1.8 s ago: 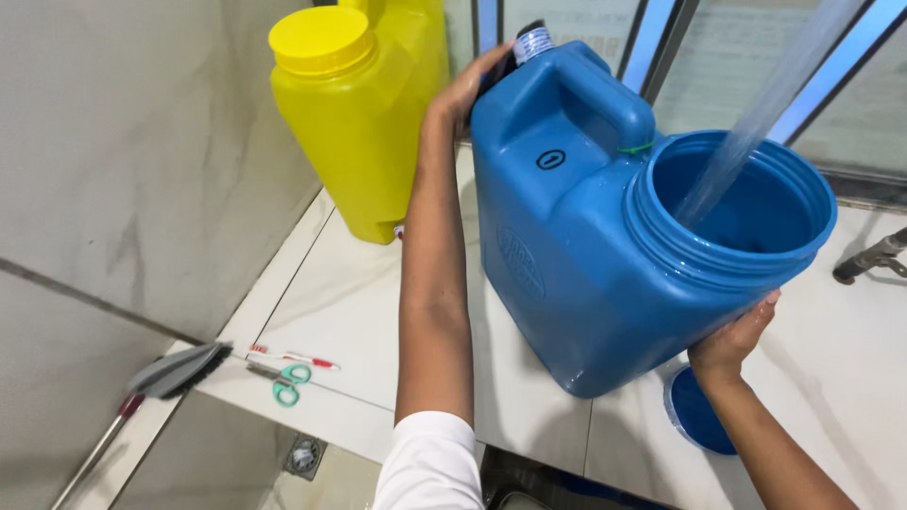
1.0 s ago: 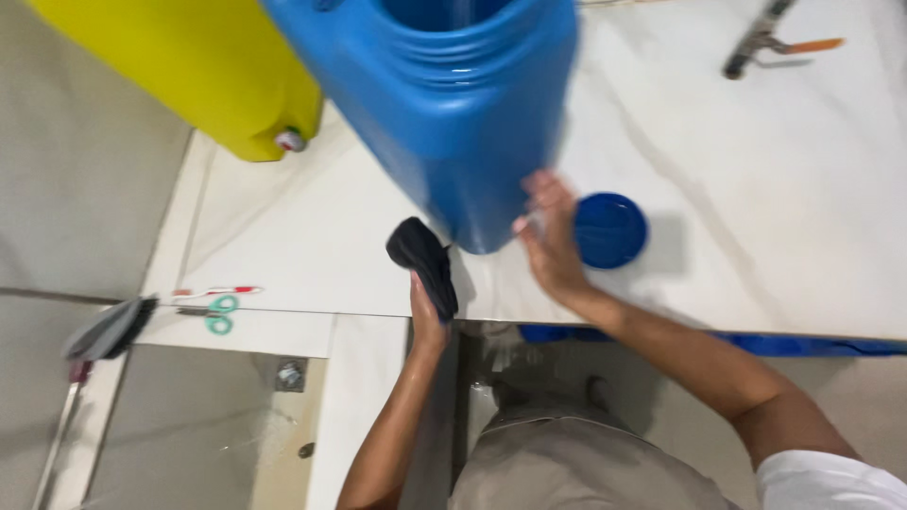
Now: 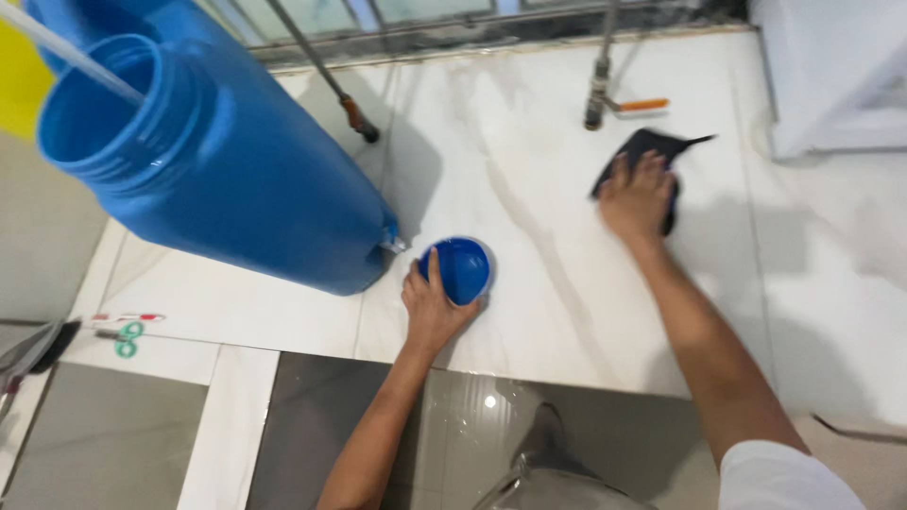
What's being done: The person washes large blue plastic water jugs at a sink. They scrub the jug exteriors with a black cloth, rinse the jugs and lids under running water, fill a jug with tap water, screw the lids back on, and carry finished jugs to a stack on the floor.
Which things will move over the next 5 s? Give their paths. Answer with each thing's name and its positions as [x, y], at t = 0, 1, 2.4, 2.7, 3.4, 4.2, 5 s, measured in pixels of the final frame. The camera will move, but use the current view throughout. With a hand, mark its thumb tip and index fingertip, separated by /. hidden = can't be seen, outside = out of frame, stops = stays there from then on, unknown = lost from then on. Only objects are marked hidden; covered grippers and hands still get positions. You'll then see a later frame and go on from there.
round blue jug lid: [456, 271] [324, 347] [172, 434] [149, 471] [129, 473] [113, 438] [144, 477]
black cloth: [645, 173] [470, 163] [461, 283] [412, 275] [312, 258] [230, 231] [220, 333]
left hand: [483, 302]/[431, 248] [349, 369]/[285, 344] [180, 441]/[136, 443] [140, 475]/[129, 470] [137, 479]/[105, 481] [67, 429]/[119, 421] [143, 487]/[95, 495]
right hand: [602, 180]/[622, 148] [462, 194]/[450, 165] [446, 312]/[447, 282] unknown

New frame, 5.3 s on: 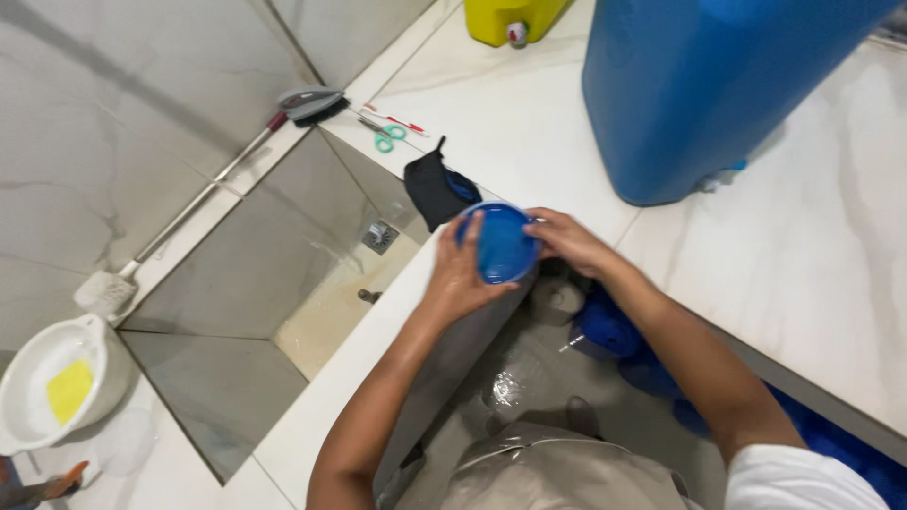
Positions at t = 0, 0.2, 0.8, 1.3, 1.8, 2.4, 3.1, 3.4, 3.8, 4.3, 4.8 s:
round blue jug lid: [499, 244] [663, 251] hidden hidden hidden hidden hidden hidden hidden hidden hidden
dark-blue capped water jug: outside outside outside outside outside outside outside outside [226, 273] [325, 274] [321, 295]
yellow and green sponge: [69, 390] [69, 390] hidden hidden hidden hidden [78, 401] [69, 332] [309, 173] [241, 186] [226, 244]
left hand: [514, 293]/[476, 212] [599, 281]/[573, 212] [448, 326]/[417, 308] outside outside outside unknown
right hand: [527, 227]/[520, 220] [699, 236]/[692, 227] [519, 271]/[507, 253] outside outside outside [108, 424]/[101, 400] [103, 309]/[93, 309] [307, 151]/[300, 154] [277, 205]/[264, 196] [255, 239]/[264, 229]

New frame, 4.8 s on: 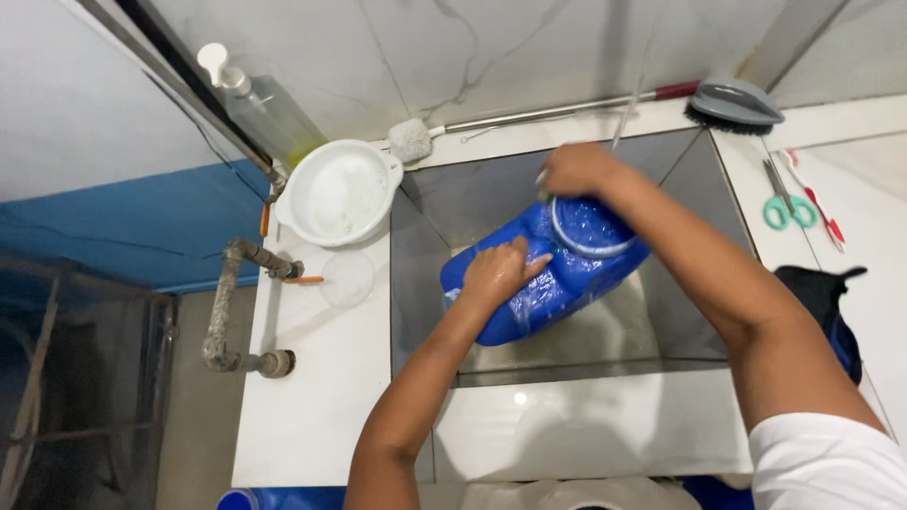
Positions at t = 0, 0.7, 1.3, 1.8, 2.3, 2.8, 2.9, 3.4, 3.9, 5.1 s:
dark-blue capped water jug: [546, 265] [508, 251] [498, 269] [519, 261] [512, 257] [526, 263] [522, 266] [518, 264] [513, 257] [580, 243]
yellow and green sponge: [546, 181] [494, 308] [487, 241] [516, 187] [543, 225] [529, 178] [551, 198] [549, 186] [375, 168] [345, 200]
left hand: [544, 260]/[513, 255] [457, 241]/[441, 257] [438, 253]/[434, 273] [453, 248]/[454, 263] [475, 234]/[453, 197] [501, 259]/[481, 230] [503, 264]/[487, 236] [475, 236]/[461, 224] [488, 227]/[481, 215] [558, 166]/[538, 174]
right hand: [553, 182]/[564, 177] [496, 315]/[485, 291] [500, 253]/[498, 240] [517, 228]/[515, 215] [534, 235]/[534, 227] [534, 173]/[537, 178] [554, 195]/[558, 198] [548, 208]/[544, 206] [408, 197]/[396, 172] [594, 121]/[582, 129]

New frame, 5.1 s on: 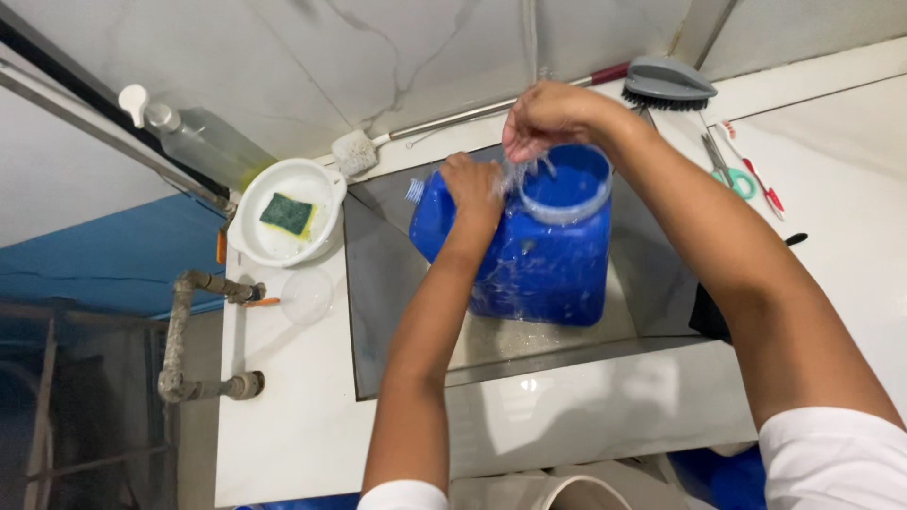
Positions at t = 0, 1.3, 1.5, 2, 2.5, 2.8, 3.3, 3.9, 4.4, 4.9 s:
round blue jug lid: hidden hidden hidden hidden outside outside outside outside [776, 347] [832, 346]
dark-blue capped water jug: [522, 238] [524, 258] [561, 242] [576, 257] [606, 320] [623, 333] stops
left hand: [500, 162]/[483, 171] [496, 220]/[485, 229] [536, 160]/[528, 173] [595, 203]/[588, 190] [632, 290]/[620, 275] [560, 192]/[546, 165] outside outside [783, 323]/[801, 323] [841, 328]/[853, 332]
right hand: [521, 116]/[510, 125] [514, 67]/[508, 99] [494, 98]/[494, 114] [570, 108]/[556, 108] [613, 207]/[615, 193] [786, 387]/[793, 361] outside outside outside outside

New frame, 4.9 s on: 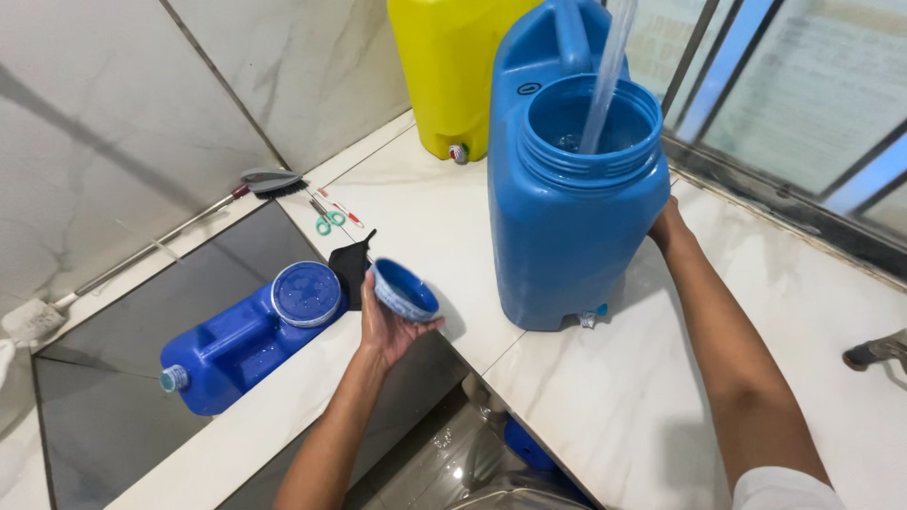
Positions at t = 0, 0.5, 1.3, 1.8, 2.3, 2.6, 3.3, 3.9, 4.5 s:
round blue jug lid: [405, 289] [394, 181] [508, 48] stops
left hand: [368, 273]/[415, 276] [398, 173]/[376, 157] [499, 76]/[500, 39] [499, 86]/[500, 43] [503, 94]/[499, 45] [510, 95]/[503, 45] [511, 96]/[503, 41] [511, 93]/[503, 38] [505, 90]/[498, 42]
right hand: [610, 189]/[613, 178] [608, 192]/[609, 181] [619, 211]/[625, 175] [635, 234]/[639, 191] [605, 189]/[615, 163] [601, 172]/[613, 141] [598, 165]/[607, 138] [608, 186]/[611, 172] [624, 229]/[643, 188]

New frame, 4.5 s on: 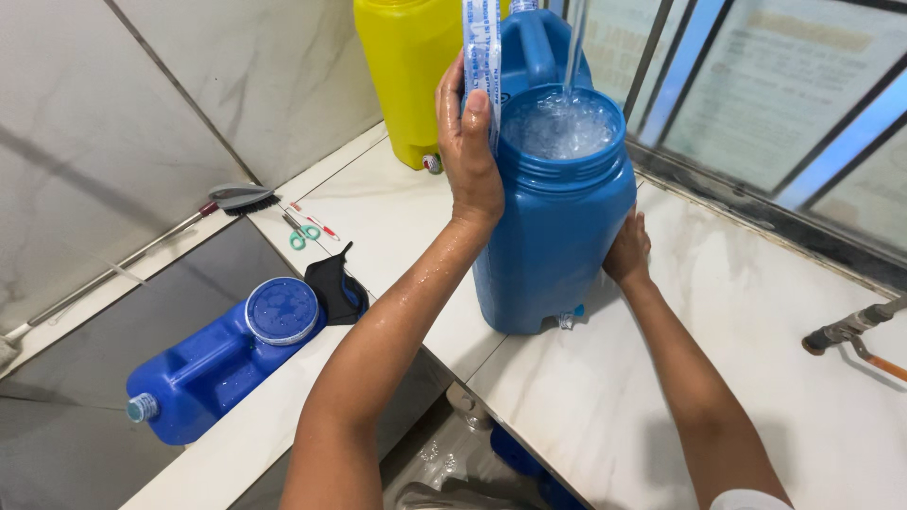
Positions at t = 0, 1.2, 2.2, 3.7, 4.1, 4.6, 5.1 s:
round blue jug lid: [482, 64] [484, 64] [558, 122] [561, 125] [555, 125] [551, 124] [574, 134]
left hand: [478, 99]/[468, 54] [479, 99]/[469, 52] [586, 144]/[572, 106] [500, 106]/[448, 36] [524, 124]/[472, 92] [506, 114]/[514, 79] [506, 85]/[538, 32]
right hand: [594, 230]/[610, 191] [601, 228]/[616, 190] [600, 99]/[555, 82] [645, 45]/[598, 69] [627, 67]/[595, 73] [605, 98]/[575, 85] [675, 209]/[651, 188]

